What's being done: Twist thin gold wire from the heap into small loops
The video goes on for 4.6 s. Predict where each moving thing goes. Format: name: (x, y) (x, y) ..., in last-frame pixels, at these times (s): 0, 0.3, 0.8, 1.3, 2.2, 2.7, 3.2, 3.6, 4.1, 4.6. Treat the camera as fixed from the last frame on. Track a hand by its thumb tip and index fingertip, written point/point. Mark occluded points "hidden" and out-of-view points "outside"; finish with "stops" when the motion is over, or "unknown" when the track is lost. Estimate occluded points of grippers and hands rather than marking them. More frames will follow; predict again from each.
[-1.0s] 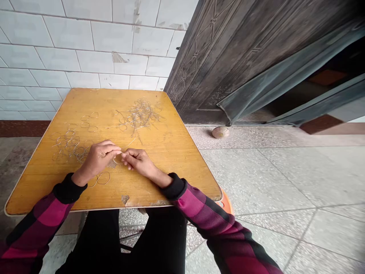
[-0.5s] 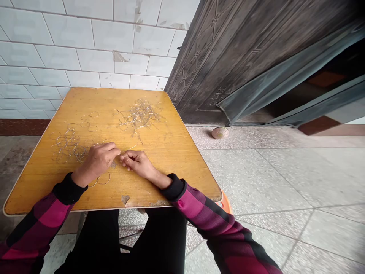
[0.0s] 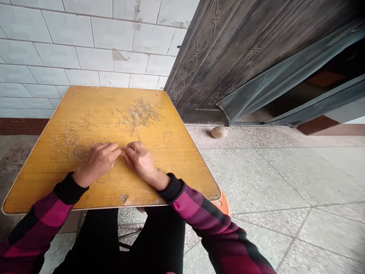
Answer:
thin gold wire loop: (121, 153) (122, 153) (124, 152) (127, 149) (134, 144) (135, 144) (145, 136) (131, 153) (126, 149) (127, 152)
left hand: (114, 151)/(114, 160) (113, 152)/(115, 160) (120, 151)/(118, 158) (119, 145)/(121, 141) (135, 162)/(131, 168) (136, 163)/(131, 171) (134, 171)/(129, 173) (127, 150)/(126, 153) (124, 146)/(122, 151) (125, 147)/(123, 151)
right hand: (122, 153)/(123, 153) (123, 155)/(126, 159) (121, 156)/(123, 160) (129, 145)/(130, 148) (133, 144)/(138, 152) (137, 142)/(142, 149) (147, 136)/(150, 142) (131, 153)/(138, 158) (131, 148)/(132, 151) (129, 148)/(131, 153)

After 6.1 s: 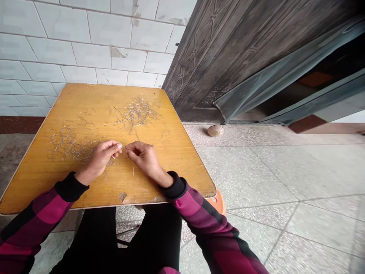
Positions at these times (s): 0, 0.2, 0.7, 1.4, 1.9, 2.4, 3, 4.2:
left hand: (122, 145)/(121, 150) (120, 145)/(122, 149) (119, 151)/(122, 154) (119, 150)/(119, 154) (117, 151)/(116, 155) (116, 151)/(116, 156) (120, 153)/(118, 157) (119, 145)/(117, 151)
right hand: (128, 151)/(126, 152) (129, 151)/(127, 153) (128, 153)/(125, 155) (123, 155)/(124, 155) (127, 157)/(124, 158) (128, 157)/(125, 159) (128, 157)/(123, 158) (125, 156)/(120, 158)

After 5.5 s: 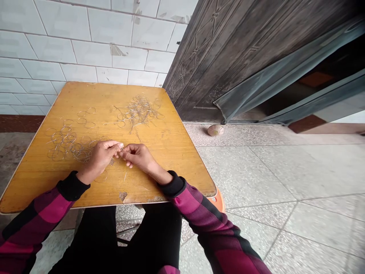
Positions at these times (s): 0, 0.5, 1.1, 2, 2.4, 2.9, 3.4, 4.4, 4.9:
left hand: (123, 145)/(122, 151) (122, 142)/(122, 150) (121, 141)/(120, 148) (115, 136)/(114, 144) (119, 140)/(118, 144) (117, 139)/(113, 147) (119, 140)/(116, 146) (116, 138)/(115, 147) (120, 140)/(120, 138)
right hand: (119, 154)/(121, 156) (120, 153)/(120, 151) (120, 157)/(118, 157) (113, 155)/(117, 156) (116, 154)/(118, 155) (118, 154)/(117, 152) (118, 154)/(118, 151) (124, 147)/(121, 148) (126, 144)/(126, 146)

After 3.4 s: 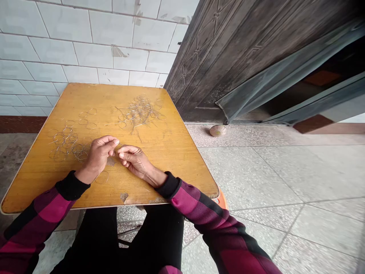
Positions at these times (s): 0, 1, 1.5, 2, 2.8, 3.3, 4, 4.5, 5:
thin gold wire loop: (116, 150) (119, 149) (122, 145) (129, 141) (156, 146) (154, 143) stops
thin gold wire loop: (102, 177) (102, 177) (102, 177) (102, 177) (102, 177) (102, 177) (102, 177) (102, 177) (117, 183)
left hand: (120, 141)/(117, 147) (117, 139)/(116, 147) (121, 141)/(121, 139) (129, 153)/(130, 153) (123, 152)/(125, 149) (124, 152)/(128, 146) unknown
right hand: (119, 155)/(119, 152) (125, 147)/(122, 149) (127, 145)/(127, 147) (134, 139)/(134, 142) (156, 140)/(160, 146) (157, 158)/(151, 152) (114, 186)/(112, 187) (112, 208)/(114, 198) (122, 193)/(127, 194)

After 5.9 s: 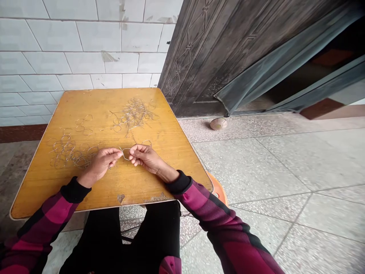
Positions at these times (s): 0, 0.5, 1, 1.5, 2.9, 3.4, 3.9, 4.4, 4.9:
thin gold wire loop: (126, 154) (125, 155) (126, 163) (116, 157) (115, 160) (111, 155) (108, 153) (104, 154) (106, 157)
left hand: (123, 154)/(122, 157) (123, 155)/(120, 159) (123, 160)/(121, 164) (109, 150)/(113, 143) (120, 154)/(118, 161) (115, 148)/(115, 154) stops
right hand: (130, 151)/(130, 153) (129, 151)/(129, 154) (129, 155)/(126, 160) (131, 161)/(126, 160) (126, 159)/(124, 158) (121, 160)/(122, 166) (118, 159)/(117, 162) (121, 163)/(121, 166) (117, 165)/(119, 167)

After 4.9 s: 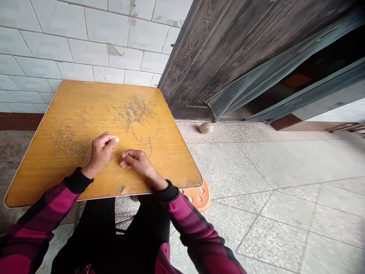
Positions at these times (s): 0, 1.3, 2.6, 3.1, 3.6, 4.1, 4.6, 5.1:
thin gold wire loop: (115, 146) (117, 148) (123, 148) (125, 149) (127, 152) (129, 157) (144, 154) (161, 152)
left hand: (117, 139)/(117, 145) (119, 142)/(118, 148) (124, 142)/(123, 149) (124, 142)/(123, 146) (123, 143)/(121, 149) (124, 144)/(121, 148) (126, 147)/(126, 149) (126, 150)/(125, 151)
right hand: (120, 156)/(121, 159) (125, 153)/(123, 157) (125, 151)/(125, 154) (125, 149)/(126, 152) (129, 150)/(130, 152) (130, 150)/(131, 152) (141, 148)/(144, 153) (160, 141)/(163, 146)

